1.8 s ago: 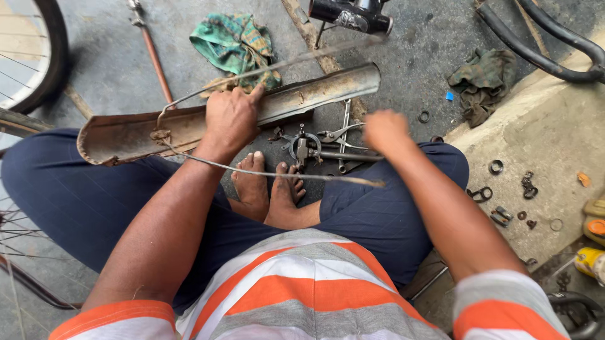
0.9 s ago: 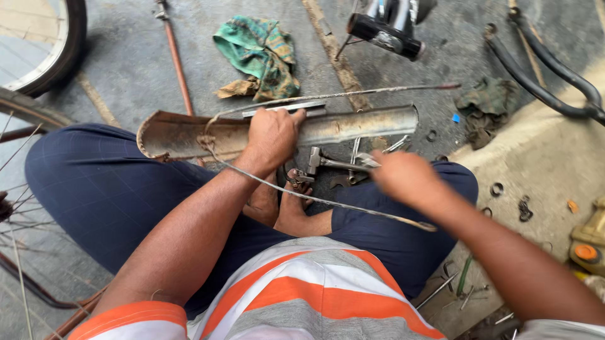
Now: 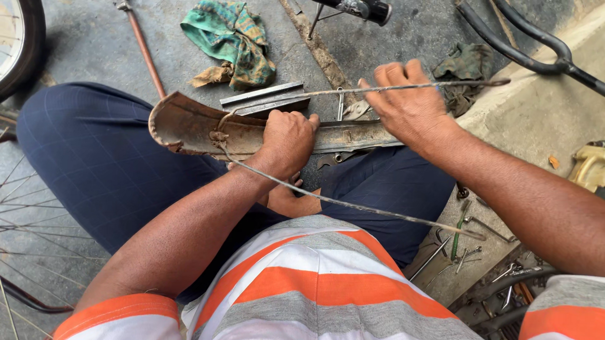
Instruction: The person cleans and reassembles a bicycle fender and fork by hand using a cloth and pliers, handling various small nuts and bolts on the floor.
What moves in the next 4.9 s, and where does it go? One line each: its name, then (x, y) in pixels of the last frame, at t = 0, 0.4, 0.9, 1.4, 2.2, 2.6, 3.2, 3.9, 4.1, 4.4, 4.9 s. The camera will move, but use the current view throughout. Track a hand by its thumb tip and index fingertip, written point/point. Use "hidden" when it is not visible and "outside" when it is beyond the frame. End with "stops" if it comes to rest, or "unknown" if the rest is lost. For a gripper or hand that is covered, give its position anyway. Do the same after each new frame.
black rusty bicycle fender with wire stays: (279, 138) (279, 139) (268, 135) (267, 134) (271, 135) (276, 137) (276, 139) (276, 137) (282, 132) (340, 136) (365, 145)
metal pliers: (364, 110) (355, 114) (345, 128) (371, 138) (353, 152) (354, 145) (493, 194) (463, 251) stops
left hand: (300, 140)/(306, 123) (300, 144)/(305, 126) (299, 139)/(304, 131) (300, 132)/(302, 127) (300, 137)/(302, 129) (299, 137)/(302, 124) (297, 137)/(310, 115) (289, 147)/(316, 115) (292, 143)/(315, 103) (293, 123)/(300, 87) (303, 126)/(312, 103)
right hand: (380, 102)/(367, 81) (377, 110)/(378, 97) (362, 116)/(368, 113) (403, 132)/(387, 118) (375, 152)/(376, 136) (379, 142)/(378, 128) (493, 205)/(502, 201) (447, 154)/(461, 136) (432, 147)/(428, 138) (475, 157)/(469, 149) (478, 155)/(472, 154)

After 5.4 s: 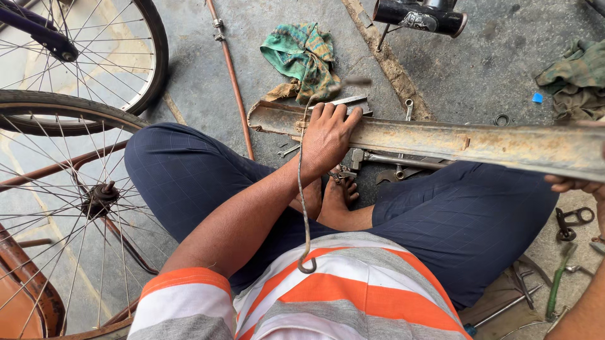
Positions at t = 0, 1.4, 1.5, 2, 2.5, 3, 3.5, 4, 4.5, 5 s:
black rusty bicycle fender with wire stays: (416, 140) (278, 45) (276, 49) (283, 52) (279, 56) (287, 59) (279, 64) (270, 62) (276, 60) (282, 62)
left hand: (344, 131)/(358, 108) outside outside (224, 4)/outside outside (223, 6)/outside (211, 5)/outside (202, 0)/(272, 7) (209, 4)/outside (217, 7)/outside
right hand: (581, 161)/(556, 173) (334, 167)/(349, 114) (321, 170)/(339, 114) (314, 162)/(334, 109) (309, 164)/(330, 111) (310, 152)/(334, 110) (303, 157)/(325, 114) (304, 168)/(322, 106) (310, 148)/(323, 116) (328, 132)/(329, 122)

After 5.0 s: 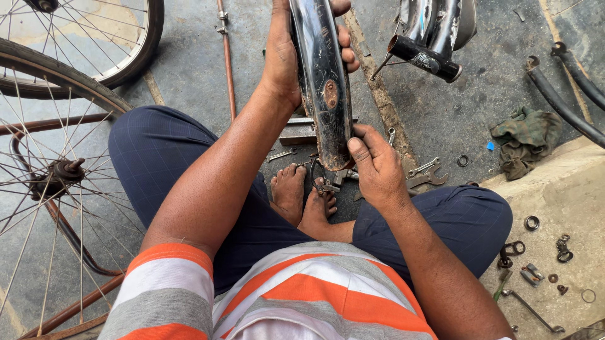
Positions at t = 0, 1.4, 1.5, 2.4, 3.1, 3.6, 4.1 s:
black rusty bicycle fender with wire stays: (321, 64) (364, 28) (363, 29) (426, 48) outside outside outside
left hand: outside/(345, 7) (364, 55)/(370, 53) (366, 57)/(373, 56) (400, 103)/(376, 107) (333, 233)/(328, 223) (325, 210)/(331, 203) (303, 169)/(320, 163)
right hand: (351, 139)/(347, 130) (331, 153)/(390, 96) (332, 152)/(392, 95) (385, 136)/(413, 109) (549, 179)/(562, 153) outside outside

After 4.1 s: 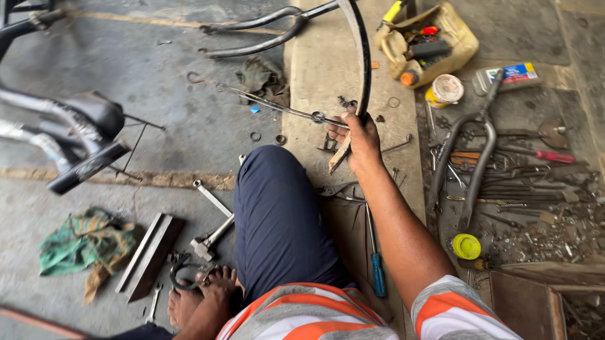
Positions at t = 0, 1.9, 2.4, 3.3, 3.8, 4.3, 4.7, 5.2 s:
black rusty bicycle fender with wire stays: (362, 61) (579, 144) (529, 137) stops
metal pliers: (338, 193) (338, 193) (338, 193) (371, 204) (409, 212) stops
left hand: (205, 286)/(210, 264) (176, 280)/(170, 273) (156, 265)/(151, 256) (161, 257)/(167, 245) (170, 265)/(169, 254) (158, 268)/(154, 257) (159, 278)/(149, 267) (164, 317)/(156, 307)
right hand: (347, 116)/(350, 111) (573, 146)/(554, 150) (428, 161)/(426, 154) (374, 204)/(372, 190) (368, 230)/(374, 221) (394, 199)/(395, 202) (464, 100)/(465, 102) (432, 82)/(434, 77)

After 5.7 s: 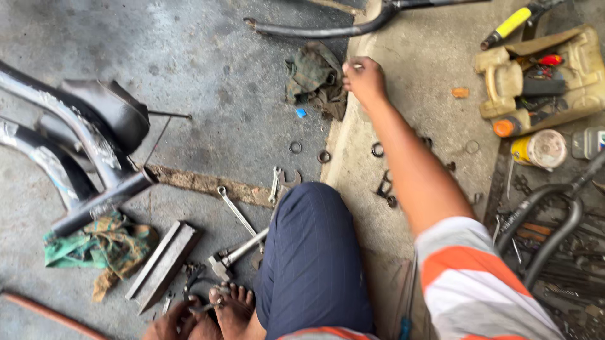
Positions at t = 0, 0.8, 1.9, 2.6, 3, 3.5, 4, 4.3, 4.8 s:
black bicycle fork with long steerer tube: (364, 17) (387, 9) (301, 134) (432, 176) (603, 249) (559, 253) (533, 231) (529, 235) (384, 152)
left hand: (197, 311)/(192, 296) (198, 291)/(197, 277) (291, 262)/(280, 253) (351, 286)/(349, 250) (336, 284)/(341, 253) (309, 315)/(311, 274) (307, 320)/(305, 279) (316, 321)/(316, 281) (350, 262)/(333, 205)
right hand: (349, 65)/(351, 63) (379, 46)/(375, 47) (346, 143)/(323, 142) outside/(419, 285) outside/(582, 238) outside/(595, 204) (585, 235)/(558, 209) (537, 272)/(515, 215) (394, 281)/(404, 248)

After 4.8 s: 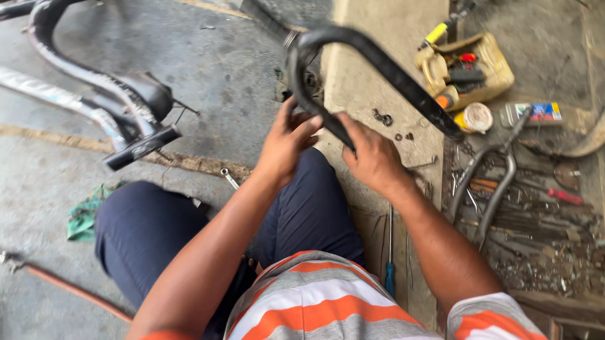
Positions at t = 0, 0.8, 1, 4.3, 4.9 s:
black bicycle fork with long steerer tube: (326, 61) (297, 124) (303, 133) hidden hidden
left hand: (315, 121)/(303, 100) (308, 126)/(304, 109) (310, 132)/(311, 115) unknown
right hand: (347, 149)/(344, 110) (355, 173)/(366, 161) (357, 175)/(366, 158) (553, 232)/(568, 243) (458, 184)/(464, 171)

